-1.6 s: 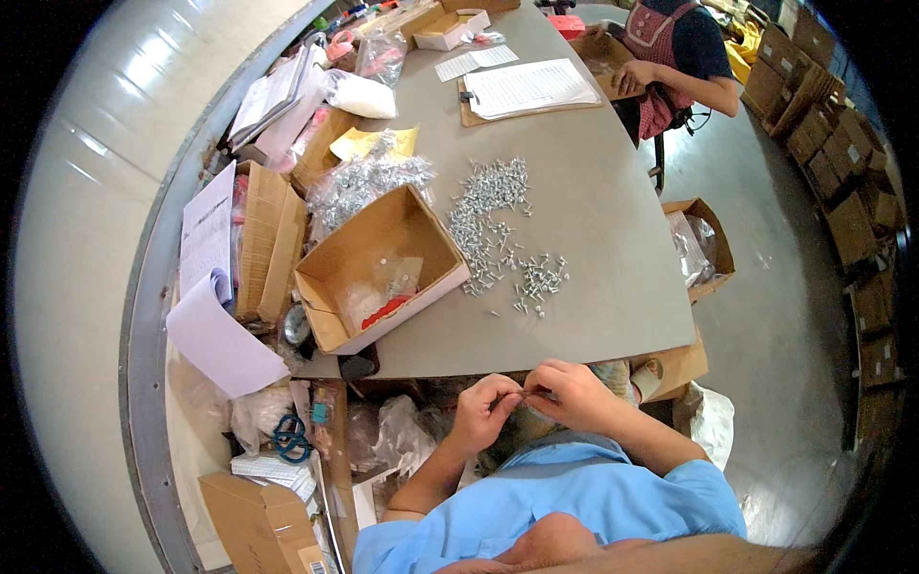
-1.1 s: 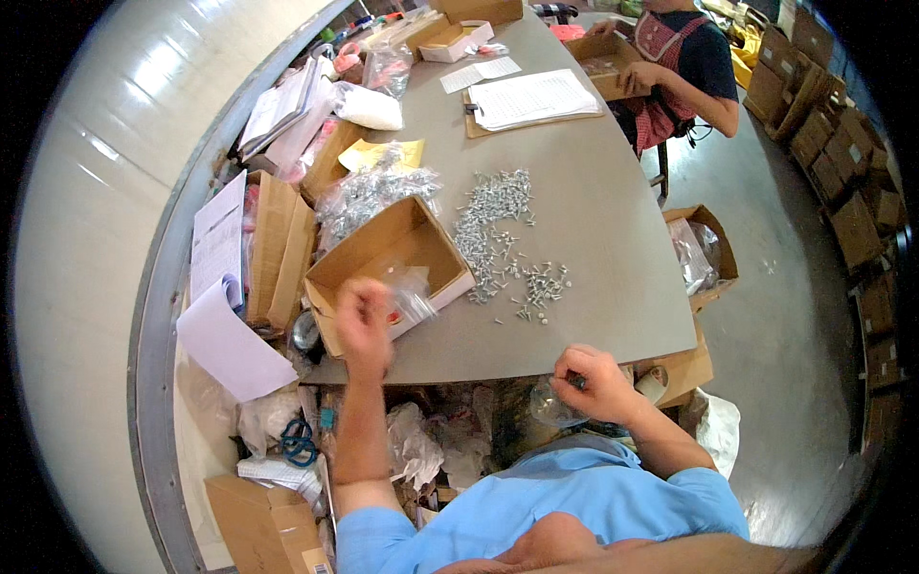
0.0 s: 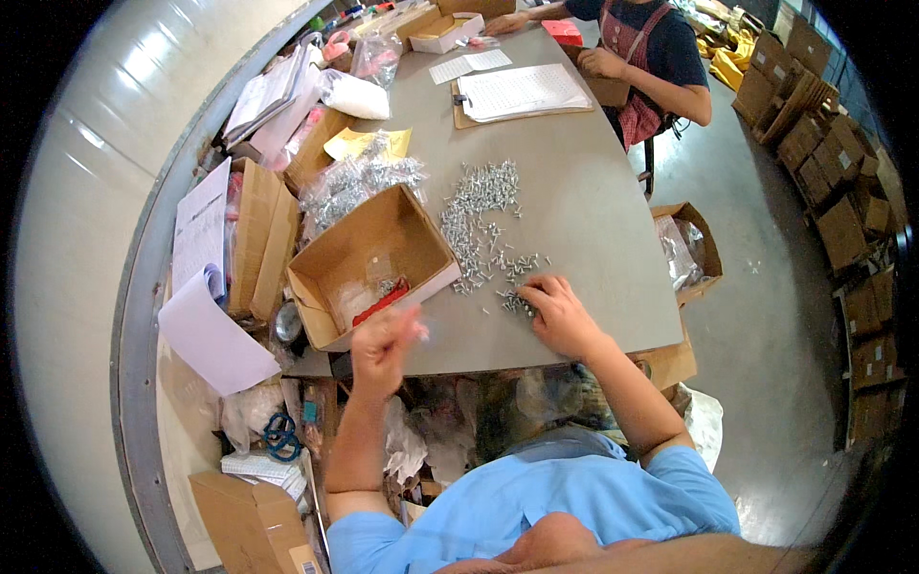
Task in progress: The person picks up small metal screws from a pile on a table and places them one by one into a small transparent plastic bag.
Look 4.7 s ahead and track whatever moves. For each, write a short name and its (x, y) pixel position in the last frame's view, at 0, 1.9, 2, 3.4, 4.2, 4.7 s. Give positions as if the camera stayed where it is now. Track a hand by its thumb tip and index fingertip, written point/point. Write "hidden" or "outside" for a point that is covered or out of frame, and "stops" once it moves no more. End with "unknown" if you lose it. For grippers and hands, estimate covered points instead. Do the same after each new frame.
small clear plastic bag: (418, 330) (554, 420) stops
bunch of small metal screws: (521, 301) (533, 367) (533, 367) hidden hidden hidden
left hand: (414, 330)/(419, 311) (572, 424)/(564, 412) (572, 424)/(563, 412) (571, 425)/(564, 413) (571, 422)/(563, 412) (572, 413)/(564, 402)
right hand: (544, 314)/(524, 288) (537, 369)/(536, 355) (535, 359)/(535, 345) (530, 364)/(528, 351) (511, 323)/(515, 313) (545, 380)/(545, 373)

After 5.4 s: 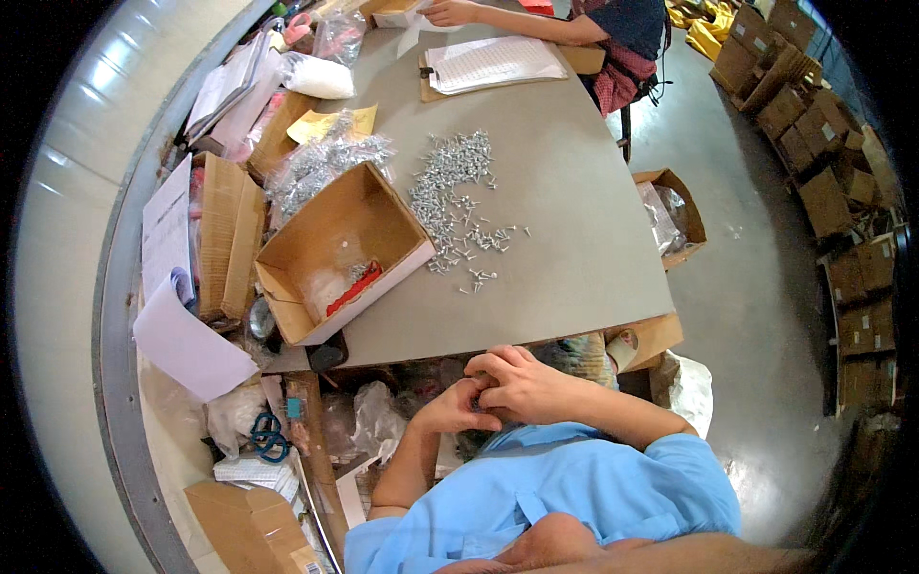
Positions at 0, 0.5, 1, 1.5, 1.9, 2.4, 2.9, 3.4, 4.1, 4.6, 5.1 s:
small clear plastic bag: (485, 399) (495, 374) (350, 237) hidden hidden hidden hidden hidden hidden hidden hidden
small clear plastic bag: hidden hidden hidden hidden (330, 246) (399, 337) (476, 387) (489, 400) (547, 392) stops
bunch of small metal screws: hidden hidden hidden hidden (496, 240) (511, 291) (522, 290) (524, 294) (509, 296) (508, 300) hidden
left hand: (500, 423)/(506, 390) (493, 371)/(489, 370) (330, 233)/(331, 235) (346, 263)/(353, 237) (329, 229)/(328, 228) (391, 325)/(399, 310) (463, 370)/(468, 363) (498, 400)/(495, 400) (562, 399)/(553, 386) (566, 397)/(558, 387) (568, 397)/(562, 387)
right hand: (497, 407)/(488, 396) (505, 377)/(510, 367) (526, 346)/(534, 340) (536, 332)/(541, 325) (524, 257)/(509, 229) (536, 314)/(519, 281) (538, 305)/(530, 273) (541, 301)/(538, 290) (518, 297)/(511, 285) (509, 314)/(500, 298) (504, 296)/(500, 284)

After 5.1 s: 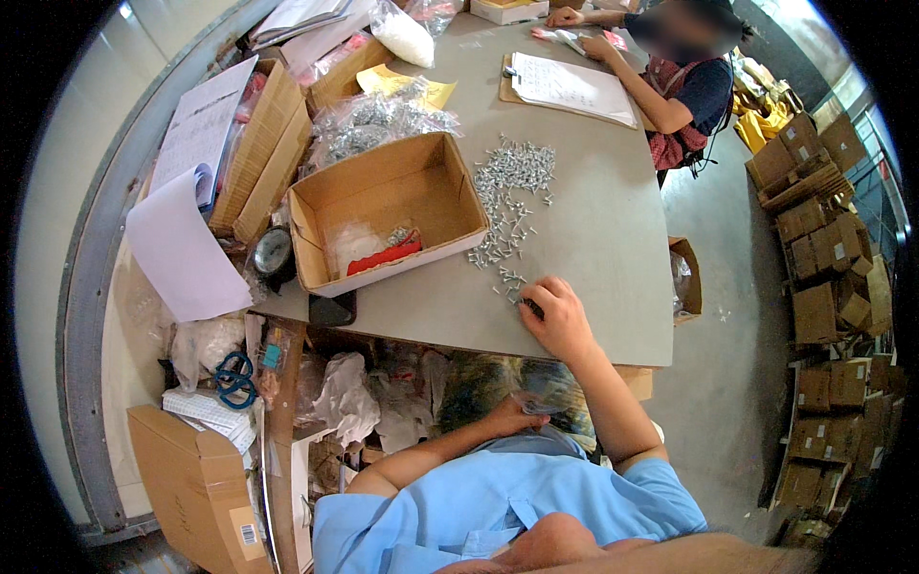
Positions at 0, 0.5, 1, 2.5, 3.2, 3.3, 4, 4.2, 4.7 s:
small clear plastic bag: (534, 409) (537, 408) (534, 405) (518, 406) (492, 384) (499, 381) (370, 159) hidden hidden
left hand: (549, 419)/(543, 408) (552, 418)/(542, 409) (549, 417)/(543, 402) (518, 421)/(517, 402) (496, 395)/(495, 371) (494, 383)/(492, 371) (349, 152)/(347, 157) (347, 210)/(345, 199) (354, 219)/(352, 208)
right hand: (527, 306)/(528, 294) (528, 312)/(529, 290) (514, 320)/(517, 307) (536, 372)/(536, 365) (509, 399)/(508, 390) (512, 388)/(513, 379) (540, 340)/(545, 333) (538, 310)/(536, 292) (497, 295)/(492, 251)

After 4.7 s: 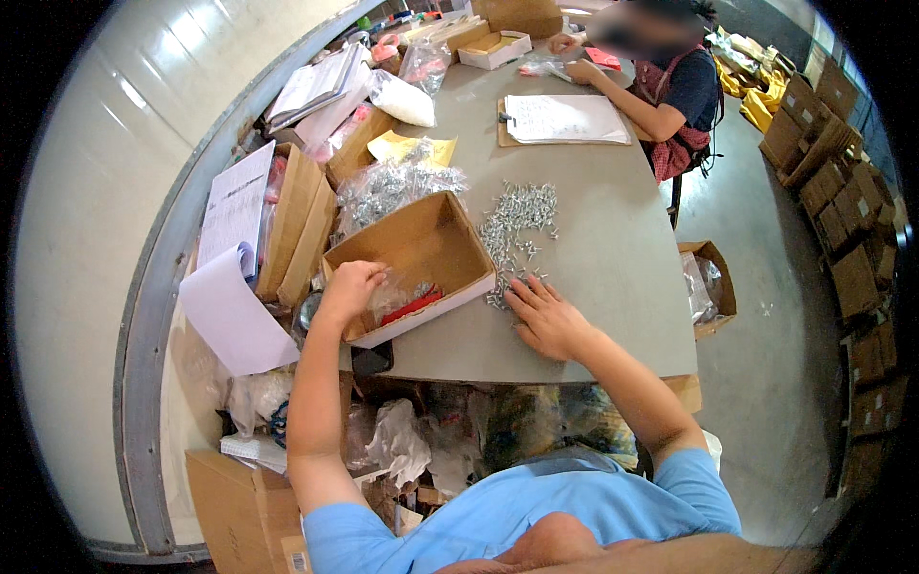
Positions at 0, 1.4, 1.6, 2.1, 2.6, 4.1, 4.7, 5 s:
small clear plastic bag: (385, 291) (518, 416) (508, 431) (561, 440) (567, 429) stops
bunch of small metal screws: (514, 288) (563, 340) (564, 341) (582, 362) hidden hidden hidden hidden
left hand: (383, 278)/(381, 268) (514, 404)/(514, 396) (514, 419)/(512, 417) (563, 452)/(561, 438) (582, 436)/(571, 428) (588, 432)/(576, 423) stops
right hand: (520, 330)/(511, 291) (565, 356)/(566, 334) (564, 352)/(566, 334) (574, 363)/(574, 354) (545, 334)/(544, 318) (533, 322)/(534, 314) (531, 326)/(535, 312) (519, 331)/(524, 322)

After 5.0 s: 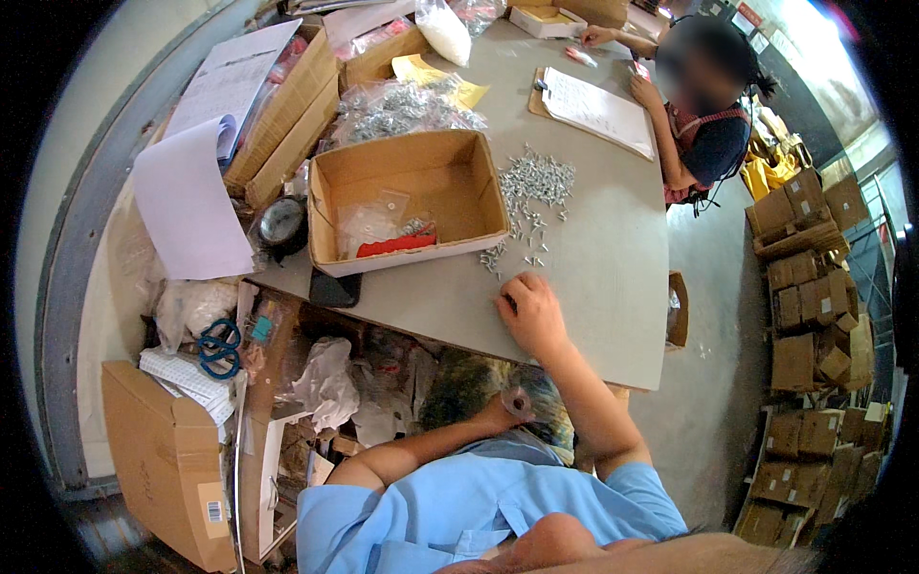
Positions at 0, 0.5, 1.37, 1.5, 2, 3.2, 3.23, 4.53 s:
small clear plastic bag: (517, 406) (515, 406) (500, 388) (505, 384) (493, 322) hidden hidden hidden
small clear plastic bag: hidden hidden hidden hidden hidden (399, 200) (401, 202) (507, 420)
bunch of small metal screws: hidden hidden hidden hidden hidden (538, 296) (539, 296) (557, 328)
left hand: (533, 417)/(523, 407) (532, 413)/(524, 402) (496, 394)/(495, 379) (500, 386)/(496, 377) (477, 296)/(471, 295) (392, 182)/(391, 178) (393, 185)/(393, 180) (516, 437)/(516, 406)
right hand: (502, 300)/(509, 293) (527, 371)/(529, 365) (510, 402)/(513, 390) (511, 396)/(517, 383) (535, 363)/(537, 356) (525, 335)/(547, 288) (528, 336)/(552, 289) (558, 336)/(562, 319)

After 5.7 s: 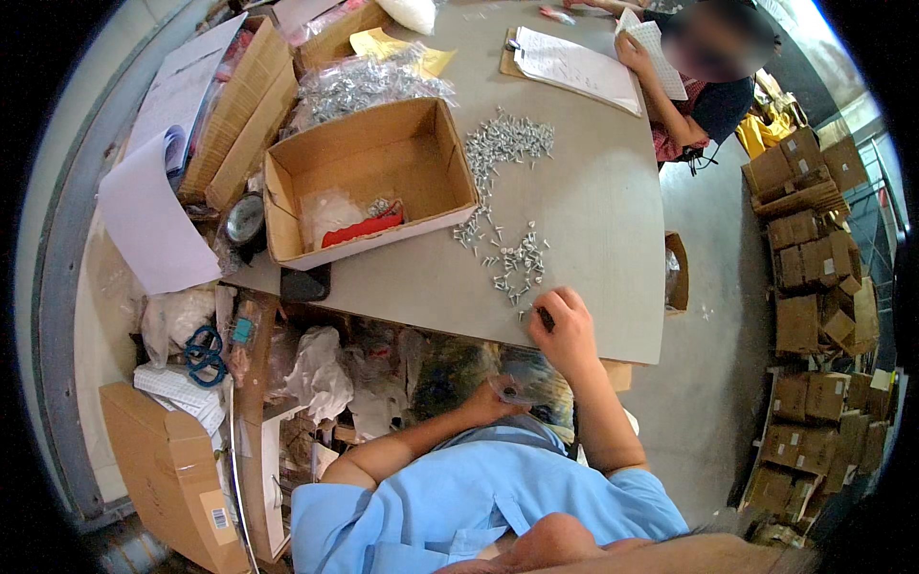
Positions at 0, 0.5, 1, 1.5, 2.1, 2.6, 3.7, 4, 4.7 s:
small clear plastic bag: (510, 396) (511, 395) (510, 396) (511, 396) (510, 396) (509, 393) (492, 386) (464, 391) (477, 375)
left hand: (529, 413)/(520, 393) (529, 409)/(518, 395) (532, 409)/(519, 396) (528, 410)/(519, 395) (529, 408)/(520, 393) (528, 408)/(518, 395) (497, 399)/(492, 383) (475, 425)/(488, 381) (472, 365)/(469, 361)
right hand: (537, 317)/(538, 305) (518, 300)/(530, 288) (516, 345)/(514, 325) (505, 296)/(510, 273) (509, 349)/(508, 339) (505, 324)/(503, 314) (584, 327)/(580, 318) (479, 407)/(471, 396) (488, 376)/(492, 369)

